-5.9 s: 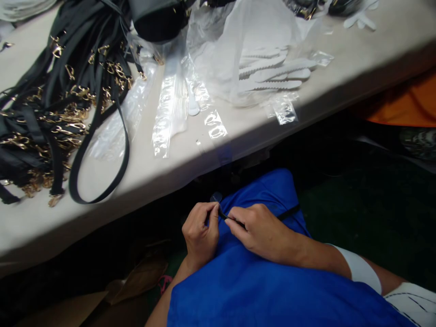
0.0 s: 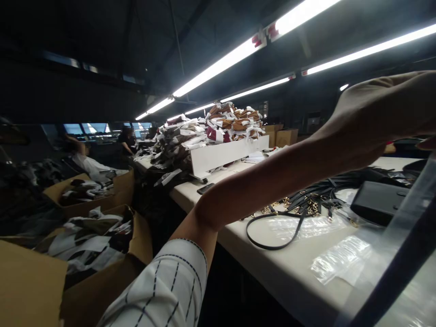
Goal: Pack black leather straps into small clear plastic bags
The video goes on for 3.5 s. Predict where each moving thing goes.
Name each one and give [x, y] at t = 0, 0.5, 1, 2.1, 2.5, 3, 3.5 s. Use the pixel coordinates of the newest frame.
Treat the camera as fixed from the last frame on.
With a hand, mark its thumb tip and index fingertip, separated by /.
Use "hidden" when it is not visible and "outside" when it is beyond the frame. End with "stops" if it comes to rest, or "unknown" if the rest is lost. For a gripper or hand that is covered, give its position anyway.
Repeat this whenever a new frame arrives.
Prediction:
black leather strap with gold clasp: [402, 254] [395, 258] [382, 264] outside outside outside outside
clear plastic sleeve bag: [395, 245] [388, 253] [376, 267] outside outside outside outside

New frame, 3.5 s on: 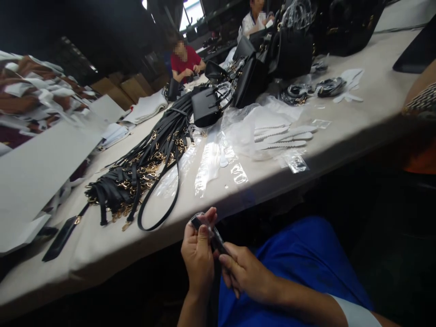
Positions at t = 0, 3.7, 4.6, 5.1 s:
black leather strap with gold clasp: [211, 233] [192, 202] [238, 251] [242, 256]
clear plastic sleeve bag: [210, 231] [188, 199] [240, 252] [244, 261]
left hand: [204, 224]/[205, 216] [183, 208]/[192, 197] [232, 259]/[246, 273] [229, 254]/[250, 279]
right hand: [217, 255]/[218, 265] [229, 242]/[224, 245] [242, 230]/[242, 233] [245, 223]/[250, 236]

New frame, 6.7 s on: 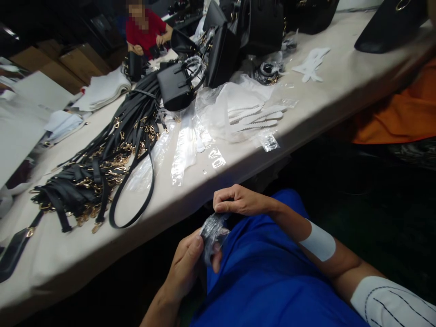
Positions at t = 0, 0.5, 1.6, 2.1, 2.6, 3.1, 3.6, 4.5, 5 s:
black leather strap with gold clasp: [213, 232] [186, 192] [205, 206] [195, 202] [221, 214] [200, 211] [202, 217] [197, 208] [198, 234]
clear plastic sleeve bag: [214, 233] [185, 190] [204, 202] [195, 202] [221, 214] [200, 211] [203, 220] [196, 205] [200, 237]
left hand: [200, 235]/[218, 253] [172, 196]/[185, 184] [206, 208]/[210, 206] [191, 197]/[200, 192] [215, 216]/[220, 212] [199, 218]/[200, 209] [203, 238]/[215, 231] [190, 207]/[203, 198] [182, 243]/[206, 263]
right hand: [214, 210]/[222, 216] [210, 215]/[205, 204] [215, 214]/[210, 233] [210, 222]/[202, 246] [219, 205]/[212, 220] [229, 222]/[233, 241] [217, 215]/[210, 193] [217, 218]/[211, 206] [205, 216]/[190, 209]

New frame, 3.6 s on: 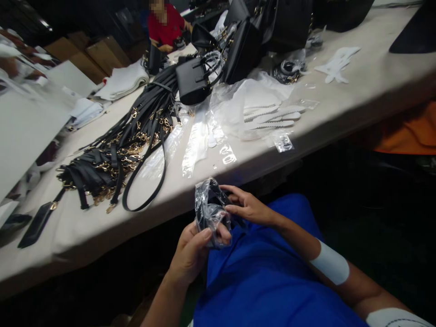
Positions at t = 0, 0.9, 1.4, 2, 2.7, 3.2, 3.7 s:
black leather strap with gold clasp: [211, 209] [207, 199] [208, 223] [195, 197] [211, 218] [221, 227] [206, 231]
clear plastic sleeve bag: [212, 212] [207, 196] [210, 226] [195, 193] [209, 216] [222, 232] [208, 234]
left hand: [212, 228]/[224, 223] [201, 197]/[214, 190] [195, 228]/[216, 250] [199, 199]/[206, 197] [210, 220]/[219, 221] [219, 238]/[227, 251] unknown
right hand: [225, 209]/[219, 188] [227, 211]/[222, 198] [215, 207]/[201, 199] [210, 212]/[204, 208] [219, 210]/[212, 214] [230, 188]/[220, 190] [231, 226]/[210, 207]

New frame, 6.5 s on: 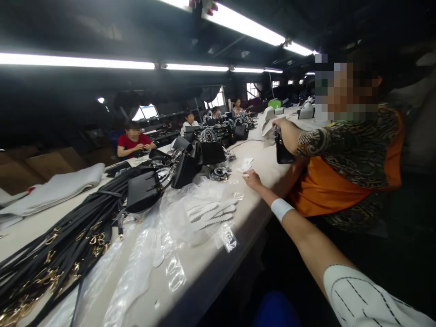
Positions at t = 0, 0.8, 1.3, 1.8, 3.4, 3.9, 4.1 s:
white serrated tie strip: [246, 170] [245, 175] outside outside hidden hidden hidden
right hand: [242, 176]/[243, 174] [245, 180]/[245, 180] outside outside outside unknown

